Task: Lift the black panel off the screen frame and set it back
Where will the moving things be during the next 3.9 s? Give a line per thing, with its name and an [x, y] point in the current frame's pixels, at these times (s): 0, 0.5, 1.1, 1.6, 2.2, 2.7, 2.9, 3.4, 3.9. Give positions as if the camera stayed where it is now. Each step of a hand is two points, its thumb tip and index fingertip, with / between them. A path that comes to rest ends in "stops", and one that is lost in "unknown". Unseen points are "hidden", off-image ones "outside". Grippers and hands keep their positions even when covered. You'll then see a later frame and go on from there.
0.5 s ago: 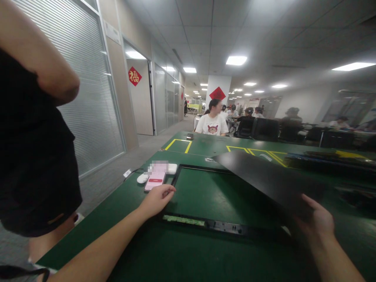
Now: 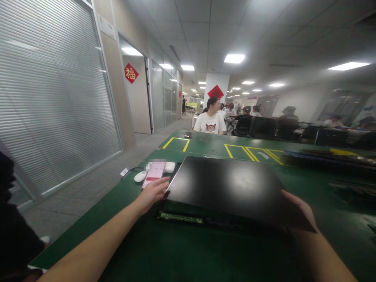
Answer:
thin black rectangular panel: [232, 186] [215, 185] [211, 186] [213, 188] stops
left hand: [170, 184]/[171, 179] [164, 181]/[169, 173] [171, 185]/[173, 179] [175, 186]/[175, 180] [175, 189]/[176, 185] [174, 191]/[175, 185] stops
right hand: [278, 193]/[279, 193] [263, 197]/[258, 191] [268, 195]/[269, 193] [268, 195]/[268, 196] [266, 198]/[267, 200] stops

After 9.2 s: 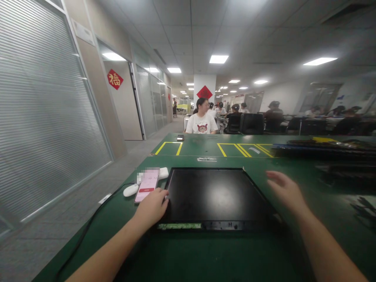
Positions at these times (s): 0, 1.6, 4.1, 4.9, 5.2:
thin black rectangular panel: [211, 192] [209, 189] [291, 181] [289, 181] [288, 181]
left hand: [168, 199]/[170, 196] [172, 190]/[171, 183] unknown

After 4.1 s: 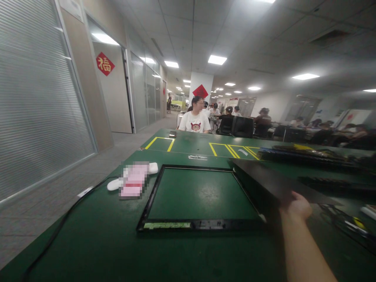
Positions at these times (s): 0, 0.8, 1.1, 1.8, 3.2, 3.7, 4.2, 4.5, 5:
thin black rectangular panel: [273, 183] [271, 182] [270, 182] [269, 181] [210, 182] [192, 180] [195, 184] [198, 187] [199, 187]
right hand: [290, 194]/[294, 194] [281, 197]/[286, 197] [280, 197]/[285, 196] [275, 196]/[280, 193] [253, 188]/[253, 185] [247, 188]/[243, 183] [248, 188]/[248, 186] [251, 188]/[251, 188] [249, 190]/[248, 192]

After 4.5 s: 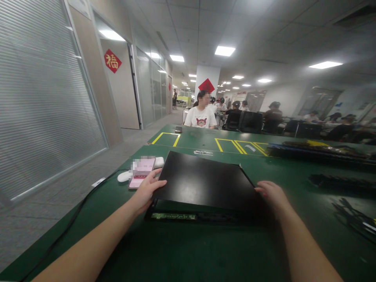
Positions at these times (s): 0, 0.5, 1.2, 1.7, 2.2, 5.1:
left hand: [169, 182]/[166, 168] [170, 182]/[167, 169] [171, 183]/[169, 170] [172, 183]/[170, 171] [171, 182]/[170, 171] [192, 205]/[198, 204]
right hand: [258, 184]/[257, 184] [256, 187]/[255, 188] [255, 189]/[254, 190] [255, 188]/[253, 190] [256, 187]/[254, 189] [258, 186]/[256, 187]

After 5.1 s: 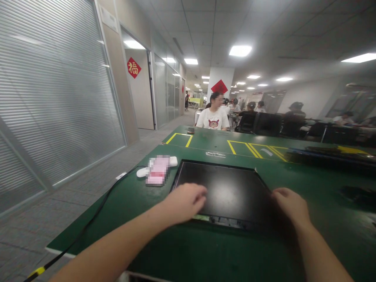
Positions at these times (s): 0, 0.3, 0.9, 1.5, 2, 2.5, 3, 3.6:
left hand: [205, 206]/[211, 204] [180, 186]/[185, 177] [179, 188]/[184, 179] [181, 179]/[178, 170] [185, 185]/[183, 173] [185, 182]/[186, 170] [185, 179]/[185, 167] [185, 179]/[184, 163]
right hand: [275, 193]/[273, 194] [276, 197]/[274, 196] [276, 204]/[268, 196] [274, 203]/[268, 197] [274, 202]/[269, 197] [272, 200]/[269, 199] [268, 195]/[268, 200] [271, 191]/[272, 189]

